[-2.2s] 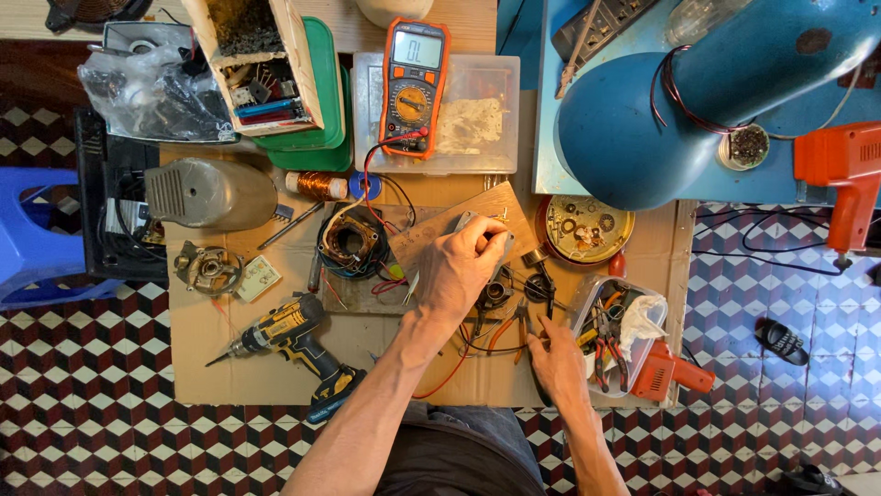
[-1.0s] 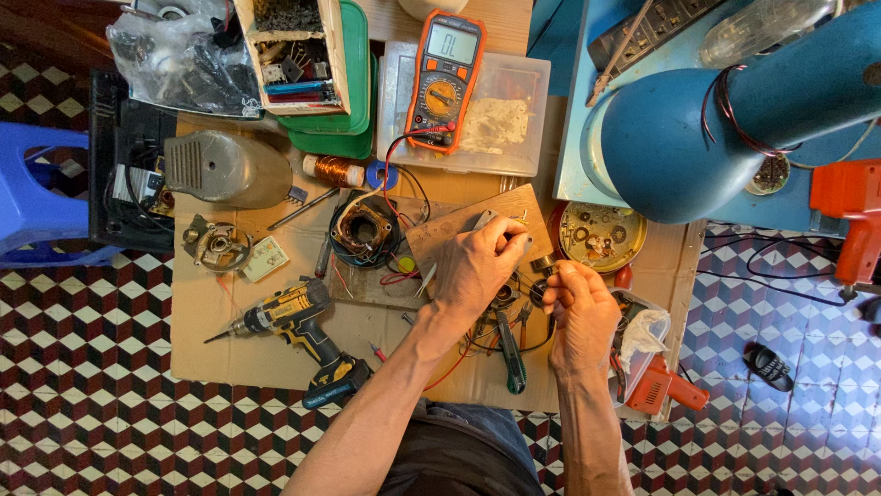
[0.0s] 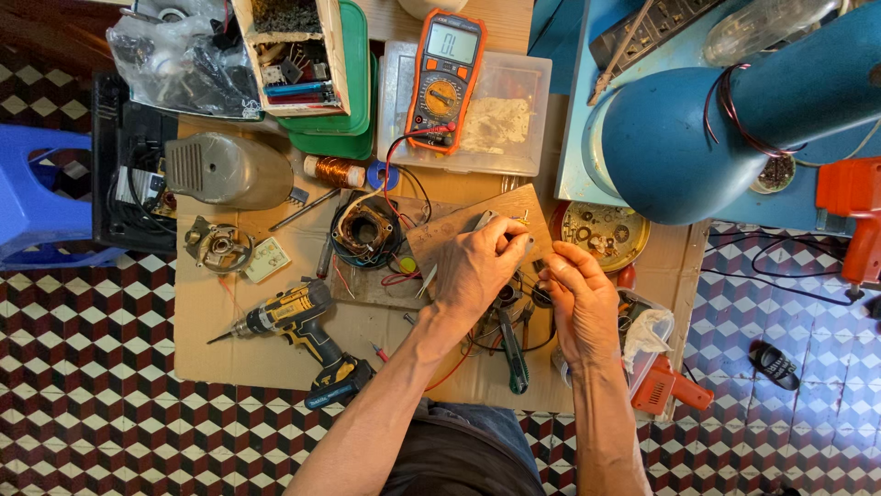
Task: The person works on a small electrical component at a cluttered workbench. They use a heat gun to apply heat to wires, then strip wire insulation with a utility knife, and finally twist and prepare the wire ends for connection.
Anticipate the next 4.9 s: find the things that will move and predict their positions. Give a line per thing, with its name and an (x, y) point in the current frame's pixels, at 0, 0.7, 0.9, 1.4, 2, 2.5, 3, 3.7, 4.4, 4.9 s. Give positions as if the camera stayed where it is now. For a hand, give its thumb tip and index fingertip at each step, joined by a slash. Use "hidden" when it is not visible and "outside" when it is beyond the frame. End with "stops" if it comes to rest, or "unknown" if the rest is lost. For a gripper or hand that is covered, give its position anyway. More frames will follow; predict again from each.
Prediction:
right hand: (561, 262)/(557, 246) (552, 264)/(554, 243) (550, 252)/(545, 243) (531, 245)/(526, 243) (546, 251)/(545, 237) (576, 247)/(568, 240) (556, 240)/(549, 242) (552, 235)/(542, 235) (549, 241)/(544, 237) (558, 233)/(557, 228)

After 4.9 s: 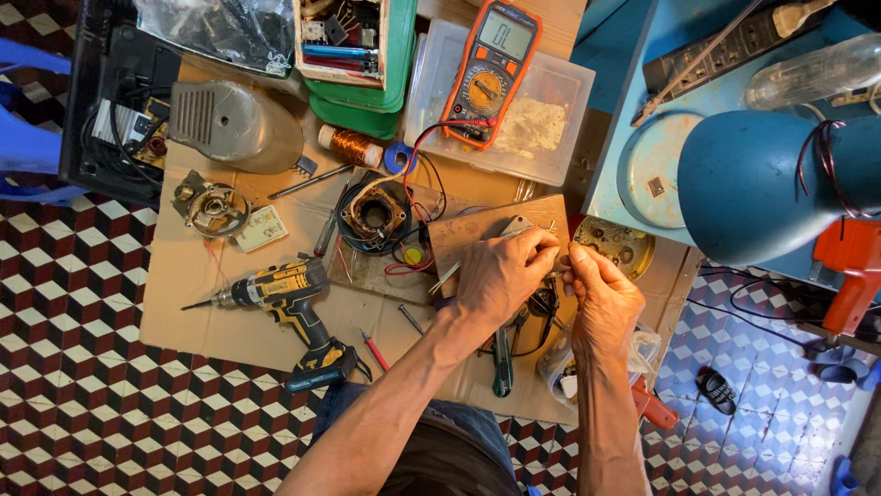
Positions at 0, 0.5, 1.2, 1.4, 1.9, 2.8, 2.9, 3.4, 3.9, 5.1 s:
right hand: (579, 253)/(576, 247) (577, 251)/(574, 244) (580, 251)/(575, 246) (576, 249)/(573, 243) (580, 247)/(578, 243) (579, 244)/(576, 238) (578, 244)/(576, 238) (577, 244)/(574, 241) (588, 256)/(583, 251) (601, 255)/(590, 244)

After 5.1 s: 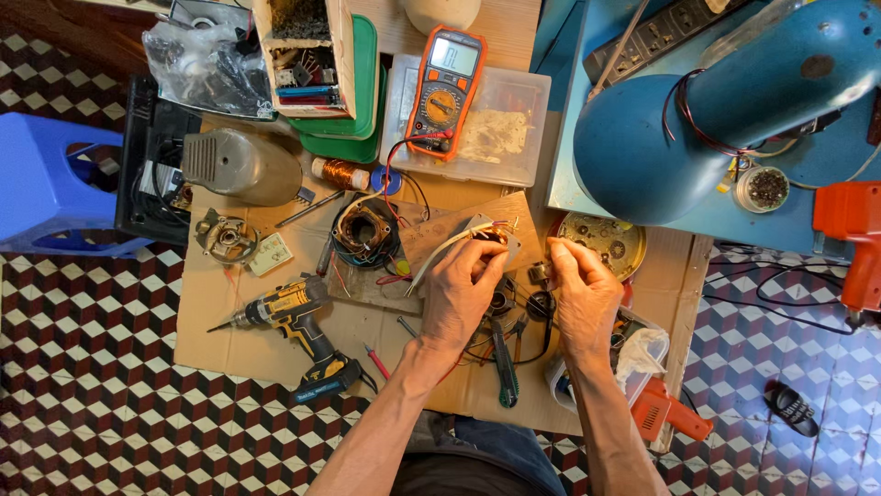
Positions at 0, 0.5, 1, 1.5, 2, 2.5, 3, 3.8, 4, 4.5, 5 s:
blue desk lamp: (674, 131) (674, 131) (674, 131) (674, 131) (674, 131) (674, 131) (674, 131) (684, 121) (680, 122) (754, 55) (561, 73)
small motor stator with white lead wires: (489, 241) (487, 226) (483, 223) (485, 233) (490, 248) (477, 231) (472, 222) (478, 222) (475, 220) stops
left hand: (504, 257)/(499, 248) (505, 242)/(501, 232) (500, 244)/(500, 230) (501, 249)/(499, 239) (505, 261)/(503, 251) (494, 246)/(492, 237) stops
right hand: (559, 247)/(550, 239) (544, 230)/(543, 213) (543, 226)/(541, 211) (621, 236)/(602, 235) outside (583, 283)/(586, 263) (543, 243)/(540, 230) (735, 107)/(750, 98) (746, 73)/(759, 70) outside (587, 15)/(588, 9)

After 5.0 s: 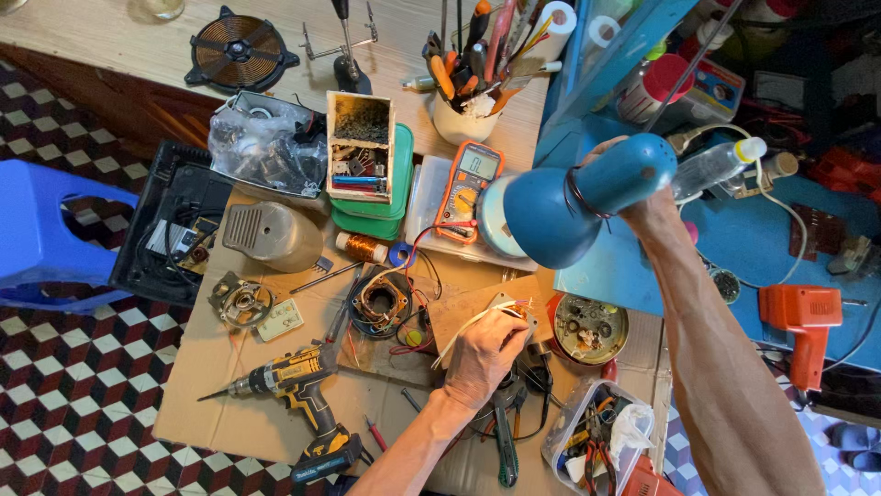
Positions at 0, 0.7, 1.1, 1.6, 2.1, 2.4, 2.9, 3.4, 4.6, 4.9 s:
blue desk lamp: (571, 204) (528, 218) stops
left hand: (525, 333)/(522, 326) (527, 327)/(524, 320) (525, 326)/(522, 321) (530, 324)/(528, 313) (529, 322)/(526, 312) (528, 321)/(524, 310) (528, 319)/(524, 309) (528, 311)/(522, 300) stops
right hand: (588, 167)/(588, 163) (552, 180)/(559, 162) (591, 214)/(597, 196) (558, 317)/(555, 306) (556, 317)/(555, 297) (556, 313)/(555, 295) (557, 307)/(554, 292) (560, 298)/(549, 291) stops

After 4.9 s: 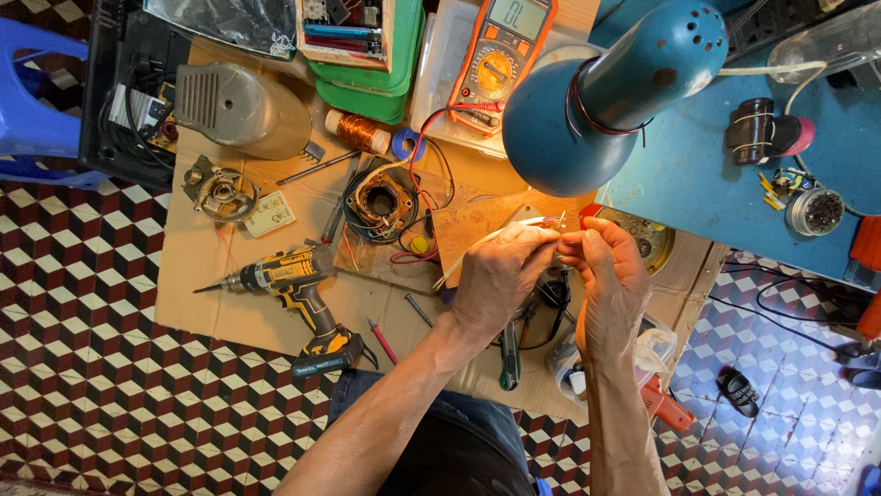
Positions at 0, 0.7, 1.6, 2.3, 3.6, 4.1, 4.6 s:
right hand: (595, 238)/(588, 221) (585, 239)/(590, 224) (581, 238)/(593, 221) (579, 234)/(592, 218) (569, 254)/(577, 234) (574, 247)/(578, 239) (577, 243)/(574, 240)

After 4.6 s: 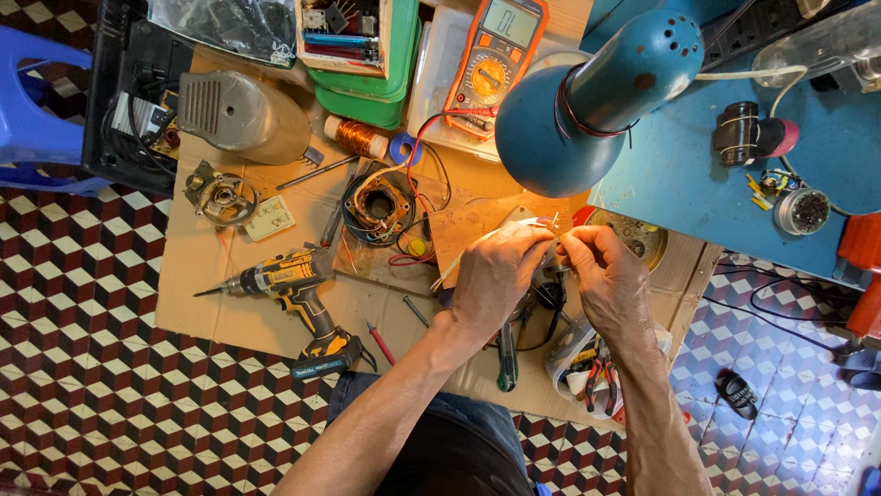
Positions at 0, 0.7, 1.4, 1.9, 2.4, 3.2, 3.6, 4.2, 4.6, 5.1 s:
right hand: (570, 241)/(568, 237) (590, 232)/(574, 235) (567, 244)/(566, 236) (568, 241)/(564, 237) (566, 240)/(563, 237) (582, 242)/(576, 237) (591, 240)/(581, 237) (563, 248)/(567, 240) (569, 245)/(566, 241) (576, 244)/(568, 239)

